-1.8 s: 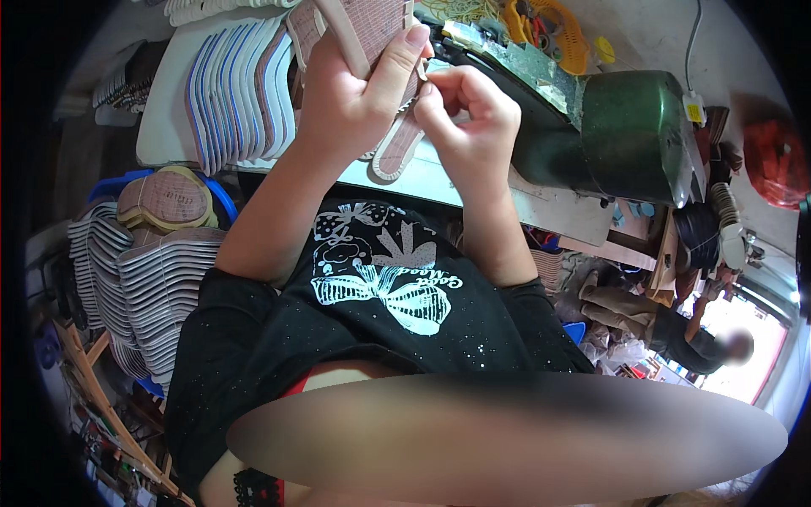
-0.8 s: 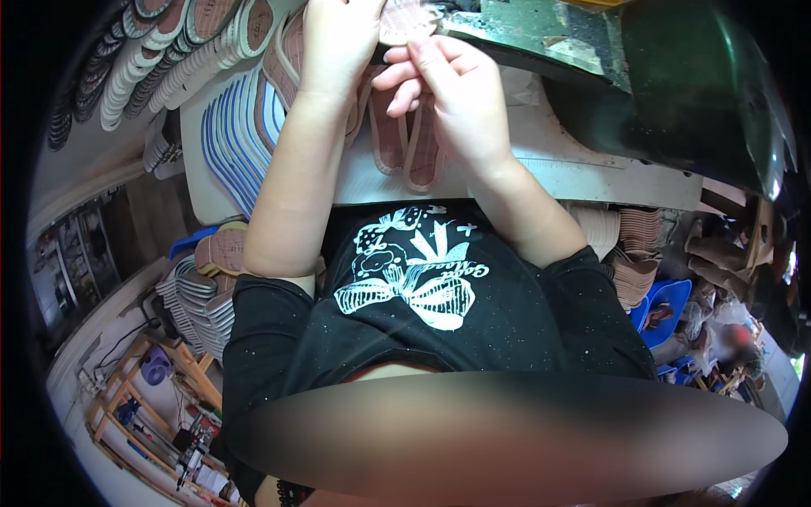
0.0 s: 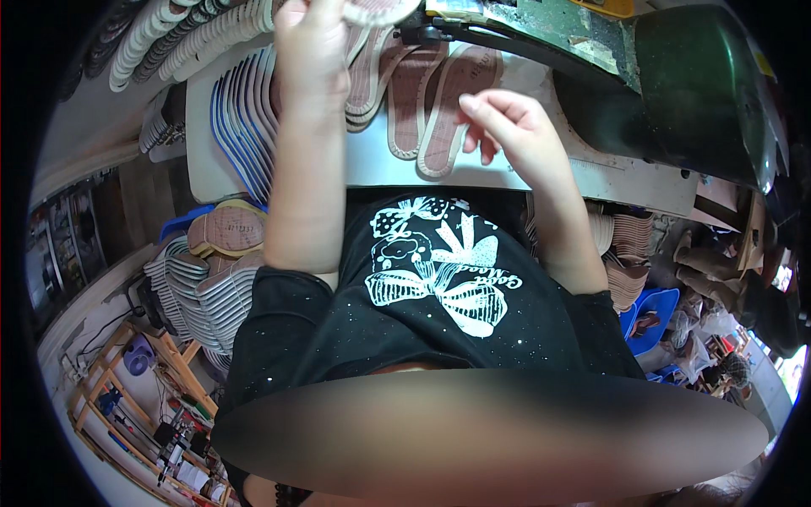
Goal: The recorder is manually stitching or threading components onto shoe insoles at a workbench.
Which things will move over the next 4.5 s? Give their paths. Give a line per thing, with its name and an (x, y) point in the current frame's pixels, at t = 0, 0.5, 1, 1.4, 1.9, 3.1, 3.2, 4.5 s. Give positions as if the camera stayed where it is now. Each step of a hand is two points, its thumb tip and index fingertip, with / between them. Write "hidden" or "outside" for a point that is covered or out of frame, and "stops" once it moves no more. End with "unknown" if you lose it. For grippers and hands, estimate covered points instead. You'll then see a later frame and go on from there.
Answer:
pink insole with folded cream edging: (378, 9) (305, 53) stops
pink insole with white edging: hidden (309, 114) (311, 107) (320, 180) (359, 125) (365, 133) (372, 132) (452, 17)
left hand: outside (285, 71)/(273, 77) (325, 119)/(317, 117) (317, 145)/(308, 159) (446, 215)/(434, 199) (408, 84)/(364, 19) (405, 82)/(380, 19) outside
right hand: (469, 102)/(461, 123) (430, 139)/(444, 116) (402, 175)/(404, 156) (395, 135)/(374, 144) (448, 106)/(434, 97) (412, 124)/(417, 116) (416, 129)/(415, 118) (465, 73)/(439, 81)

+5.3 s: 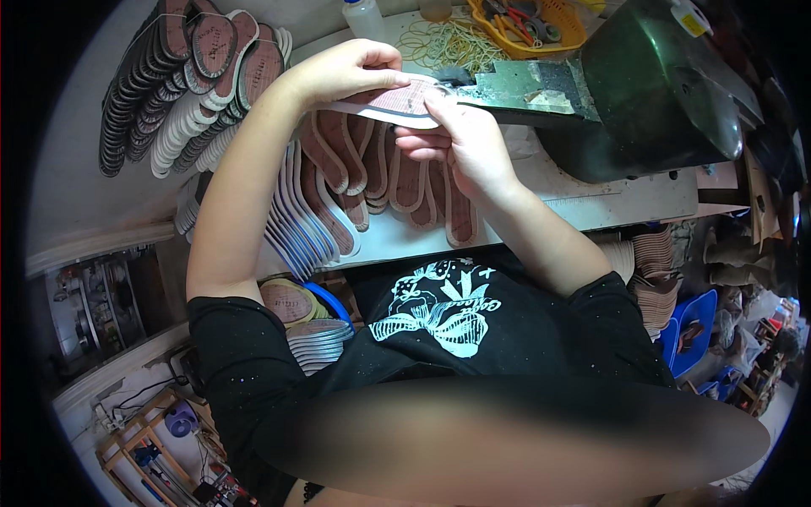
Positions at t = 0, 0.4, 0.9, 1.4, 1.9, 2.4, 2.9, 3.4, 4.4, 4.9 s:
pink insole with white edging: (380, 101) (365, 121) (365, 157) (436, 160) (411, 113) (405, 91) (384, 90) (393, 157) (420, 96) (384, 185)
left hand: (408, 85)/(387, 91) (404, 92)/(378, 104) (400, 97)/(387, 116) (416, 89)/(403, 121) (419, 90)/(423, 80) (412, 73)/(404, 68) (397, 75)/(385, 73) (408, 101)/(393, 115) (389, 52)/(398, 69) (350, 213)/(326, 219)
right hand: (434, 97)/(411, 107) (440, 93)/(416, 96) (432, 95)/(412, 99) (446, 174)/(438, 175) (426, 110)/(415, 115) (423, 124)/(409, 127) (433, 95)/(415, 100) (429, 103)/(419, 102) (430, 124)/(427, 142) (378, 240)/(407, 228)

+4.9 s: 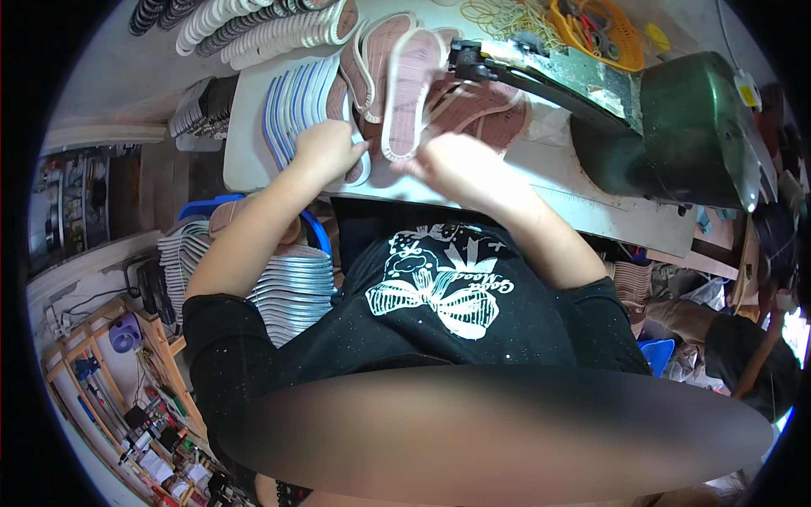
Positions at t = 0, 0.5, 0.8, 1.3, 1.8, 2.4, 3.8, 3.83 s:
pink insole with white and blue edging: (345, 117) (341, 129) (325, 130) (339, 127) (372, 158) (449, 79) (456, 110) (459, 107)
left hand: (368, 141)/(339, 141) (359, 129)/(338, 130) (332, 118)/(320, 130) (353, 130)/(342, 128) (367, 127)/(359, 146) (422, 19)/(435, 15) (409, 13)/(430, 30) (421, 14)/(435, 32)
right hand: (397, 170)/(427, 170) (392, 230)/(406, 209) (410, 224)/(422, 205) (396, 202)/(402, 185) (387, 151)/(377, 127) (452, 157)/(446, 112) (472, 146)/(466, 105) (474, 149)/(468, 109)

